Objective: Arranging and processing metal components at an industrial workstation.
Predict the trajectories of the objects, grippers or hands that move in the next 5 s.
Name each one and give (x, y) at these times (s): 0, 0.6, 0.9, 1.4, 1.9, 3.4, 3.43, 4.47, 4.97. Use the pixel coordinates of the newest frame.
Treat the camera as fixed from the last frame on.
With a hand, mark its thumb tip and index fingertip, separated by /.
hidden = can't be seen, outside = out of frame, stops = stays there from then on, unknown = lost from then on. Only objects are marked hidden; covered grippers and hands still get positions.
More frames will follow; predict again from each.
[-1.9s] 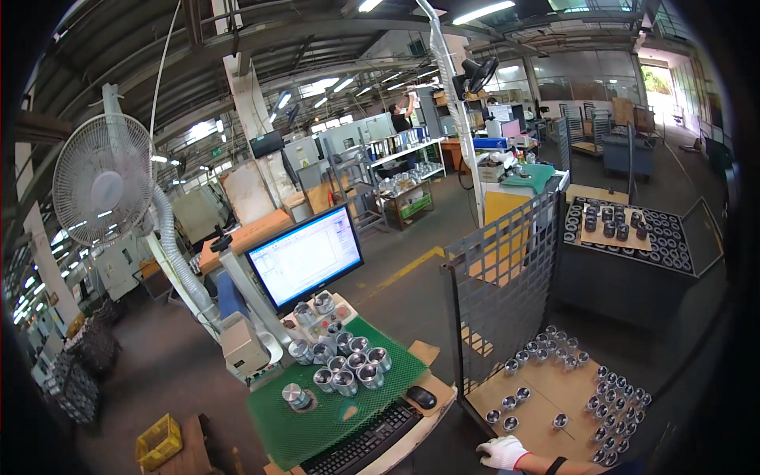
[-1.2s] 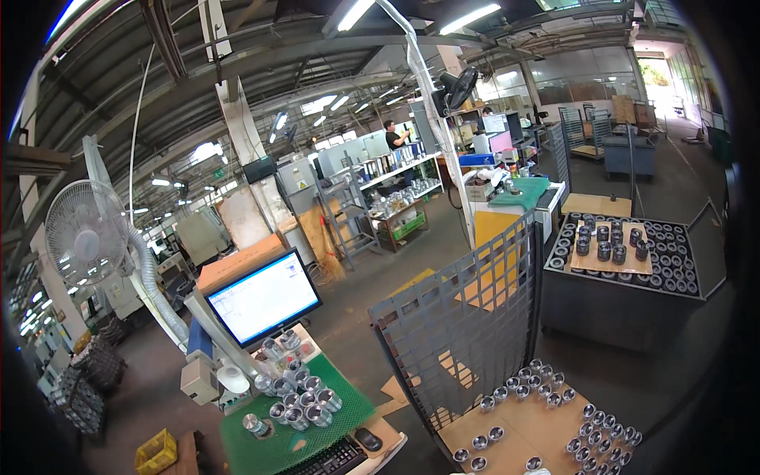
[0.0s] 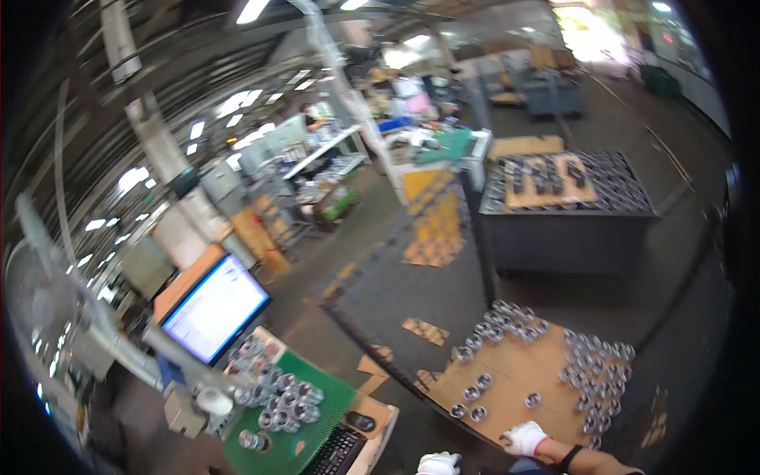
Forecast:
shiny metal piston: hidden (589, 417) (589, 417) (589, 417) (585, 417) outside outside outside outside
shiny metal piston: hidden (597, 402) (597, 402) (597, 402) (594, 404) (370, 470) (358, 470) (271, 457) (271, 457)
shiny metal piston: hidden (602, 420) (602, 420) (602, 420) (599, 419) (373, 457) (361, 457) (277, 443) (277, 443)
left hand: (459, 466)/(455, 462) outside outside (469, 469)/(456, 471) (466, 471)/(454, 472) outside outside (328, 468)/(319, 456) outside
right hand: (503, 450)/(502, 439) (562, 438)/(563, 441) (580, 426)/(590, 421) (585, 423)/(592, 412) (583, 425)/(588, 416) (401, 462)/(387, 455) (388, 464)/(375, 457) (302, 465)/(305, 467) outside

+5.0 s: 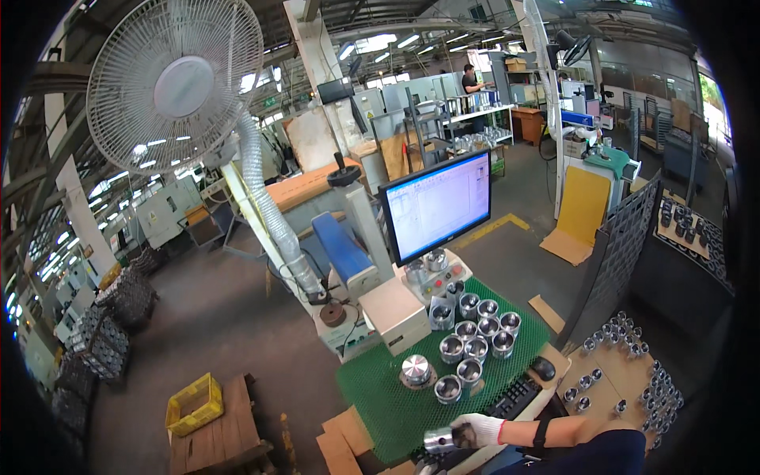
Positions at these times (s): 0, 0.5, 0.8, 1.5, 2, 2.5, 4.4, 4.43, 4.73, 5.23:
shiny metal piston: (416, 370) (416, 370) (416, 370) (416, 370) (405, 409) (393, 448) outside outside outside outside
shiny metal piston: (443, 441) outside (414, 455) (422, 430) (474, 400) (425, 375) (416, 370) stops
left hand: (426, 464)/(437, 460) outside/(365, 468) outside/(366, 459) (375, 460)/(369, 453) (431, 378)/(414, 368) (409, 451)/(380, 451) outside/(314, 468) outside/(315, 468) (391, 472)/(328, 463) outside/(373, 474)
right hand: (450, 425)/(448, 431) (400, 472)/(389, 459) (412, 439)/(391, 444) (425, 408)/(406, 416) (476, 376)/(464, 385) (430, 388)/(422, 365) (456, 467)/(450, 459) (457, 470)/(450, 462) (453, 470)/(446, 461) outside

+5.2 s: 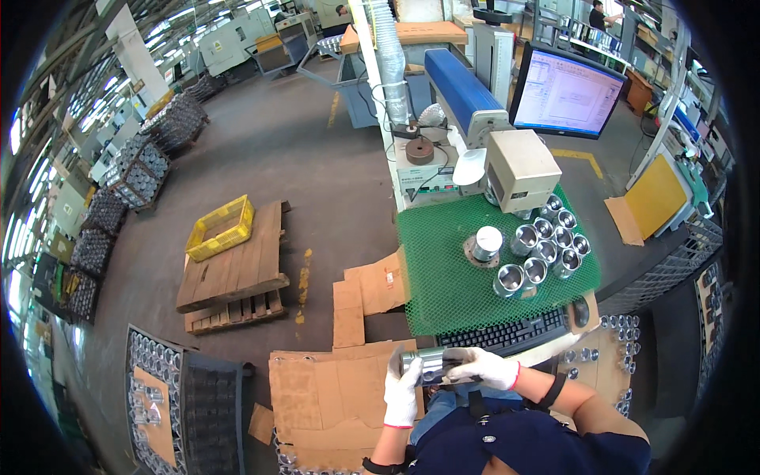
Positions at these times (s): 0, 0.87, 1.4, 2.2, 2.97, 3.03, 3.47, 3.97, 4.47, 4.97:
shiny metal piston: (424, 366) (437, 227) stops
shiny metal piston: (486, 243) (486, 243) (486, 243) (486, 243) (468, 245) (471, 249) (419, 350) (425, 345) (432, 340) (439, 334)
shiny metal piston: (508, 280) (508, 280) (509, 283) (428, 330) (527, 273) (529, 267) (480, 249) (472, 257) (477, 245) (489, 242)
left hand: (419, 360)/(402, 346) (412, 355)/(401, 348) (426, 350)/(421, 340) (444, 344)/(403, 317) (479, 259)/(461, 245) (477, 261)/(453, 247) (430, 354)/(398, 346) (420, 373)/(411, 354) (431, 318)/(421, 306) (448, 343)/(426, 317)
right hand: (448, 374)/(435, 362) (430, 270)/(426, 253) (508, 302)/(509, 291) (463, 338)/(446, 309) (538, 261)/(522, 263) (528, 263)/(521, 258) (480, 268)/(480, 236) (476, 262)/(472, 255) (468, 250)/(470, 242) (476, 356)/(456, 334)

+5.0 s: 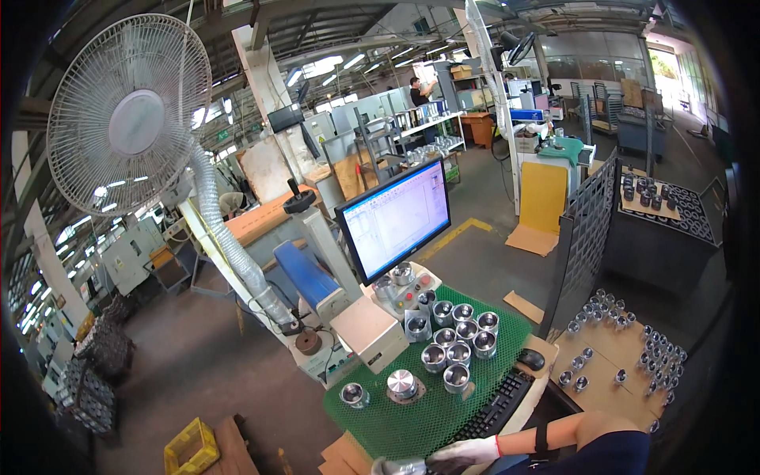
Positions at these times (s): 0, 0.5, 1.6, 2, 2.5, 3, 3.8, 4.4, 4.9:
shiny metal piston: (404, 468) (432, 450) (387, 428) (367, 408) stops
shiny metal piston: (401, 384) (401, 384) (401, 384) (401, 384) (401, 384) (401, 384) (395, 410) (389, 432) outside
shiny metal piston: (456, 379) (456, 379) (456, 379) (456, 379) (459, 374) outside (455, 388) (404, 383) (399, 386)
left hand: (417, 470)/(387, 461) (462, 462)/(408, 437) outside outside (445, 458)/(429, 456) outside (426, 391)/(399, 379) (403, 437)/(376, 437) outside
right hand: (447, 464)/(423, 457) (451, 423)/(431, 438) (387, 436)/(387, 429) (379, 428)/(369, 420) (470, 388)/(466, 381) outside/(430, 474) (462, 374)/(448, 383) (418, 396)/(411, 375) (412, 395)/(392, 378)

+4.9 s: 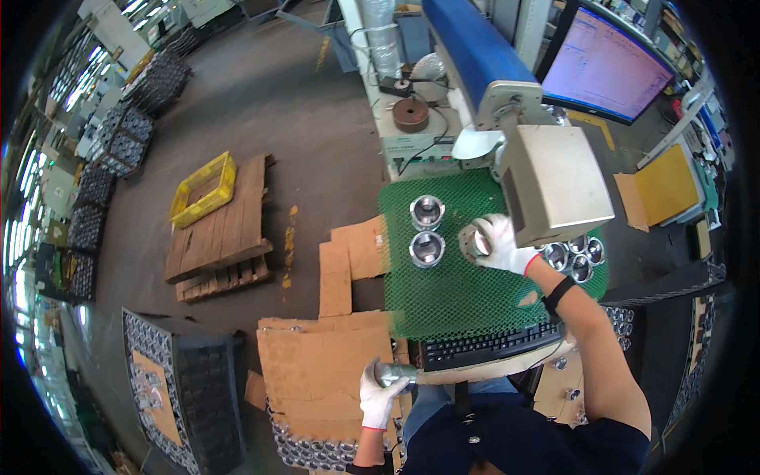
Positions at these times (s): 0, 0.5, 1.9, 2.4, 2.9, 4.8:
shiny metal piston: (395, 375) (392, 369) (429, 283) stops
shiny metal piston: (480, 242) (482, 241) (494, 244) (494, 244) (494, 244) (421, 365)
shiny metal piston: (578, 268) (578, 268) (578, 268) (576, 270) (511, 340) (483, 240)
left hand: (407, 378)/(373, 360) (417, 371)/(364, 339) (381, 366)/(389, 358) (441, 333)/(442, 328) (419, 356)/(420, 350) (430, 372)/(404, 350)
right hand: (479, 258)/(476, 223) (482, 249)/(491, 224) (433, 279)/(436, 275) (567, 287)/(570, 276) (508, 338)/(516, 335) (475, 254)/(477, 229)

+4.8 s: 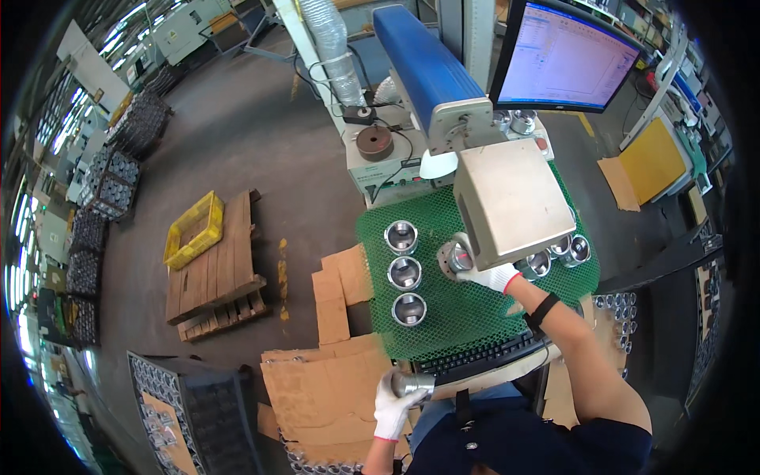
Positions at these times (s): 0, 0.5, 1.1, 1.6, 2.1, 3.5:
shiny metal piston: (412, 385) (399, 390) (406, 390) (396, 402) (387, 382) (440, 309)
left hand: (423, 391)/(397, 372) (411, 394)/(384, 378) (414, 392)/(394, 380) (407, 404)/(382, 391) (409, 391)/(360, 354) (401, 381)/(409, 377)
right hand: (454, 272)/(454, 246) (459, 275)/(453, 240) (462, 247)/(453, 248) (444, 263)/(446, 253) (487, 342)/(489, 320) (463, 318)/(469, 299)

